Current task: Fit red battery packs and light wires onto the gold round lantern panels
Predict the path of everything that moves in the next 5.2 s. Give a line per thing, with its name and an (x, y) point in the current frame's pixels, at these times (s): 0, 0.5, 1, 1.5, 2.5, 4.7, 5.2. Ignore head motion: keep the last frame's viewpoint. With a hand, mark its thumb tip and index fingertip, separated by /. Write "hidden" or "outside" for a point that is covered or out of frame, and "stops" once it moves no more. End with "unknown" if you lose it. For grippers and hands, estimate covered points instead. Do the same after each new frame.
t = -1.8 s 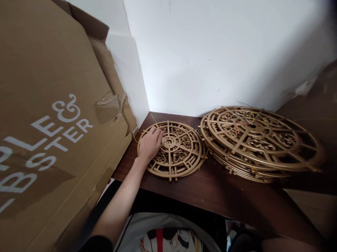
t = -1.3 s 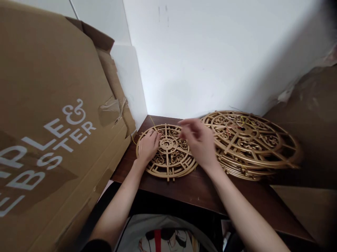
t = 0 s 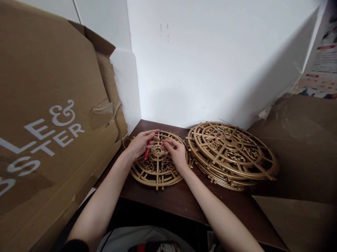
red battery pack with thin wire: (147, 152) (154, 145) (152, 153) (152, 156) (156, 147) (154, 142) (154, 142)
left hand: (157, 134)/(160, 132) (154, 137)/(154, 135) (164, 144)/(164, 140) (165, 145)/(165, 139) (162, 141)/(163, 138) (161, 144)/(162, 139) (158, 142)/(159, 136)

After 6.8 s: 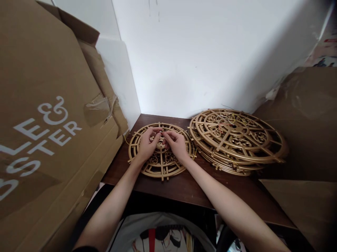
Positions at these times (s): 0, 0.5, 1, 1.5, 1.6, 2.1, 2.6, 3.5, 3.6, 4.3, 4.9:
red battery pack with thin wire: (151, 135) (153, 138) (153, 138) (152, 139) (152, 139) (151, 139) (154, 140) (153, 143) (151, 137) (150, 148) (150, 148)
right hand: (163, 133)/(161, 135) (163, 134)/(160, 135) (163, 134)/(160, 135) (160, 137)/(161, 136) (161, 137)/(160, 137) (156, 144)/(154, 147) (153, 149)/(155, 153) (154, 149)/(156, 152) (155, 149)/(156, 153) (171, 128)/(168, 132) (168, 137)/(164, 133)

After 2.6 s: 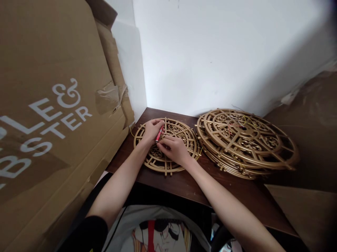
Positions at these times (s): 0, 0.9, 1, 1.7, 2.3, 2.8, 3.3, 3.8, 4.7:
red battery pack with thin wire: (159, 134) (158, 137) (156, 131) (155, 142) (156, 142) (156, 143) (155, 143) (163, 126) (166, 130)
left hand: (165, 121)/(164, 122) (161, 121)/(160, 123) (160, 120)/(159, 122) (172, 127)/(173, 123) (170, 127)/(167, 126) (171, 127)/(168, 126) (169, 125)/(166, 125) (173, 127)/(171, 127) (176, 132)/(174, 135)
right hand: (159, 143)/(160, 148) (159, 143)/(161, 146) (160, 143)/(161, 148) (179, 124)/(175, 128) (174, 132)/(170, 128) (173, 136)/(167, 131) (174, 128)/(170, 127) (176, 129)/(171, 126) (178, 125)/(176, 125)

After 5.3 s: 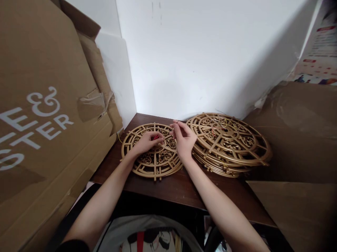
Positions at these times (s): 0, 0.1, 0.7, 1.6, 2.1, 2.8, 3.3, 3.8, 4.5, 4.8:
red battery pack with thin wire: (155, 138) (155, 138) (149, 133) (151, 133) (150, 134) (150, 146) (149, 148) stops
left hand: (165, 140)/(164, 143) (165, 139)/(164, 142) (161, 133)/(160, 134) (161, 134)/(159, 135) (161, 134)/(158, 135) (160, 132)/(155, 129) (163, 136)/(160, 131) stops
right hand: (175, 125)/(172, 122) (175, 125)/(171, 122) (160, 135)/(157, 137) (164, 133)/(163, 133) stops

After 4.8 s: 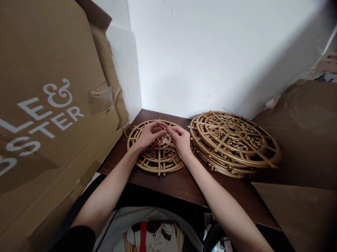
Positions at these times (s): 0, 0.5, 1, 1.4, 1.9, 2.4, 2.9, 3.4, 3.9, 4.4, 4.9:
red battery pack with thin wire: (155, 143) (155, 143) (156, 144) (155, 145) (155, 142) (155, 143) (154, 144) (153, 140) (149, 134) (150, 137) (155, 139)
left hand: (168, 132)/(167, 128) (168, 132)/(167, 128) (168, 132)/(167, 129) (168, 132)/(166, 129) (168, 132)/(167, 126) (168, 132)/(167, 127) (168, 132)/(167, 129) (164, 127)/(162, 124) (154, 120)/(152, 118) (156, 122)/(154, 120) (167, 132)/(167, 128)
right hand: (168, 129)/(167, 129) (168, 129)/(167, 130) (168, 129)/(167, 131) (167, 129)/(167, 130) (167, 129)/(167, 130) (168, 129)/(168, 131) (168, 129)/(169, 132) (176, 126)/(170, 130) (168, 127)/(167, 137) (158, 136)/(156, 139) (171, 126)/(169, 127)

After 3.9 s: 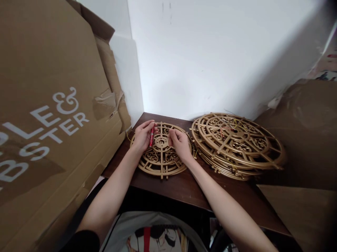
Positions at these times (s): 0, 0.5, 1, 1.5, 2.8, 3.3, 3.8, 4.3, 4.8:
red battery pack with thin wire: (152, 137) (152, 140) (158, 142) (157, 140) (158, 145) (157, 146) (157, 144) (155, 141) (153, 141)
left hand: (156, 123)/(154, 122) (158, 125)/(156, 124) (169, 135)/(169, 132) (167, 132)/(166, 129) (167, 136)/(167, 130) (167, 135)/(166, 132) (165, 131)/(164, 128) (162, 128)/(160, 125) (161, 126)/(158, 124)
right hand: (170, 130)/(169, 140) (160, 139)/(158, 142) (173, 130)/(171, 131) (171, 131)/(168, 130) (170, 133)/(166, 133) (169, 133)/(165, 133) (170, 131)/(165, 129) (170, 131)/(167, 133) (169, 130)/(165, 130)

